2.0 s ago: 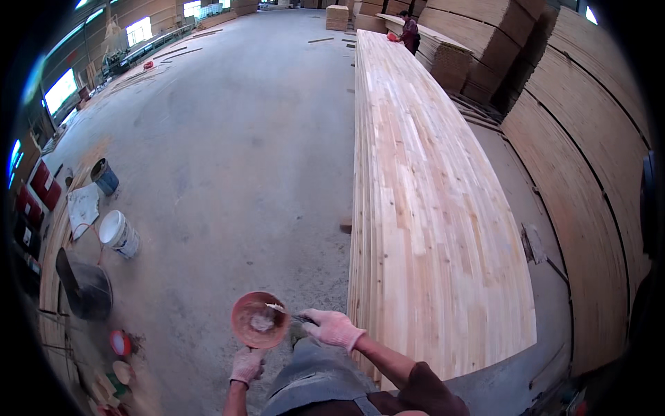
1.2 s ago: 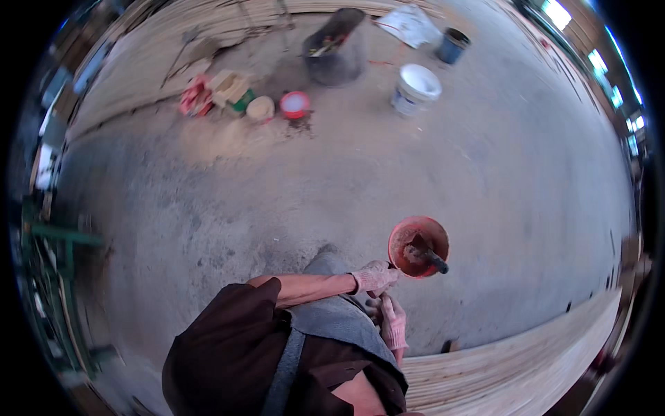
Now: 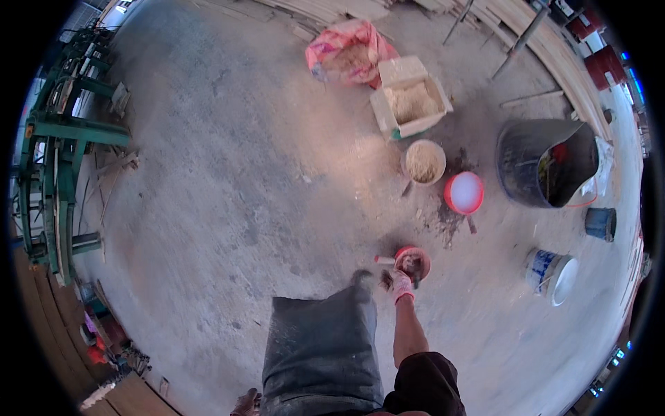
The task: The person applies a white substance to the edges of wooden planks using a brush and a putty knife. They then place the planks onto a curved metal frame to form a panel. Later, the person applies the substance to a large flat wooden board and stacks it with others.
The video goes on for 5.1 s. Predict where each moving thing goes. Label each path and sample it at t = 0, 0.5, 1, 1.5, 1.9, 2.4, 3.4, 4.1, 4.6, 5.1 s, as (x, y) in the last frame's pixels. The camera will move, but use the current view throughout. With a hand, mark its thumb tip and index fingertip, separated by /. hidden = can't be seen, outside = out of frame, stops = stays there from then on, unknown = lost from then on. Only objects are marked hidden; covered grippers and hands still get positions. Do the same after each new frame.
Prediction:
left hand: (254, 389)/(261, 393) (155, 248)/(173, 256) (136, 180)/(147, 184) (121, 75)/(129, 77) (135, 56)/(136, 61) (125, 45)/(122, 50) (112, 32)/(114, 32) (115, 28)/(115, 30) (111, 27)/(112, 26) (107, 27)/(108, 27)
right hand: (392, 266)/(388, 268) (330, 276)/(334, 275) (229, 60)/(231, 64) (194, 36)/(202, 38) (178, 4)/(181, 7) (164, 8)/(166, 8) (149, 3)/(152, 3) (134, 4)/(135, 5) (131, 5)/(132, 6) (127, 7)/(128, 7)

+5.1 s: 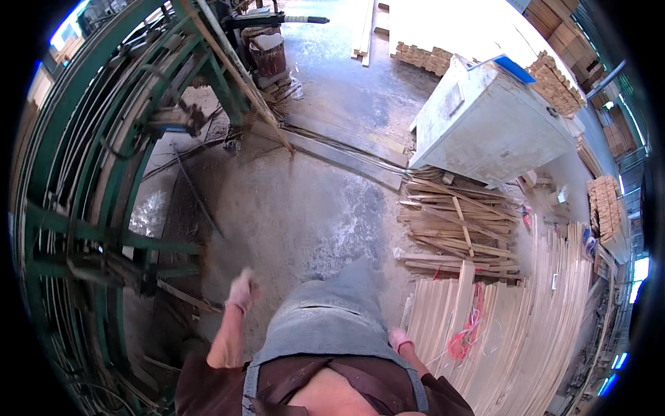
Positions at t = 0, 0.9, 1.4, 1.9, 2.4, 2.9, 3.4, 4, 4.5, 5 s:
long narrow wooden plank: (363, 23) (363, 23) (363, 23) (363, 23) (363, 23) (358, 20) (357, 21) outside outside outside
left hand: (250, 273)/(257, 281) (302, 139)/(307, 147) (335, 59)/(336, 66) (340, 20)/(338, 26) (338, 21)/(331, 22) (337, 23)/(333, 22) (338, 23)/(335, 23) (338, 16)/(338, 21) outside outside
right hand: (383, 329)/(382, 333) (401, 153)/(401, 155) (402, 83)/(401, 86) (375, 37)/(375, 40) (366, 37)/(366, 41) (359, 53)/(357, 61) (359, 49)/(354, 53) (348, 17)/(347, 19) outside outside

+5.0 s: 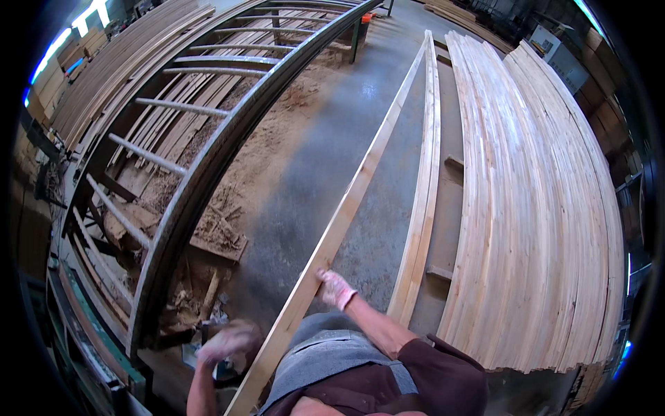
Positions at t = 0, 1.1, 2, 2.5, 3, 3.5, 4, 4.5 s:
long narrow wooden plank: (361, 182) (316, 114) (311, 102) (318, 103) (298, 77) (315, 47) (350, 63) (346, 49)
left hand: (252, 344)/(258, 340) (259, 193)/(256, 187) (249, 179)/(246, 177) (246, 175)/(246, 177) (249, 183)/(249, 184) (253, 192)/(253, 194) (268, 186)/(263, 192) (267, 218)/(263, 215)
right hand: (319, 267)/(311, 266) (300, 145)/(305, 155) (289, 131)/(286, 129) (287, 104)/(287, 108) (307, 30)/(303, 37) (314, 62)/(320, 61) (364, 95)/(353, 99) (357, 84)/(347, 90)

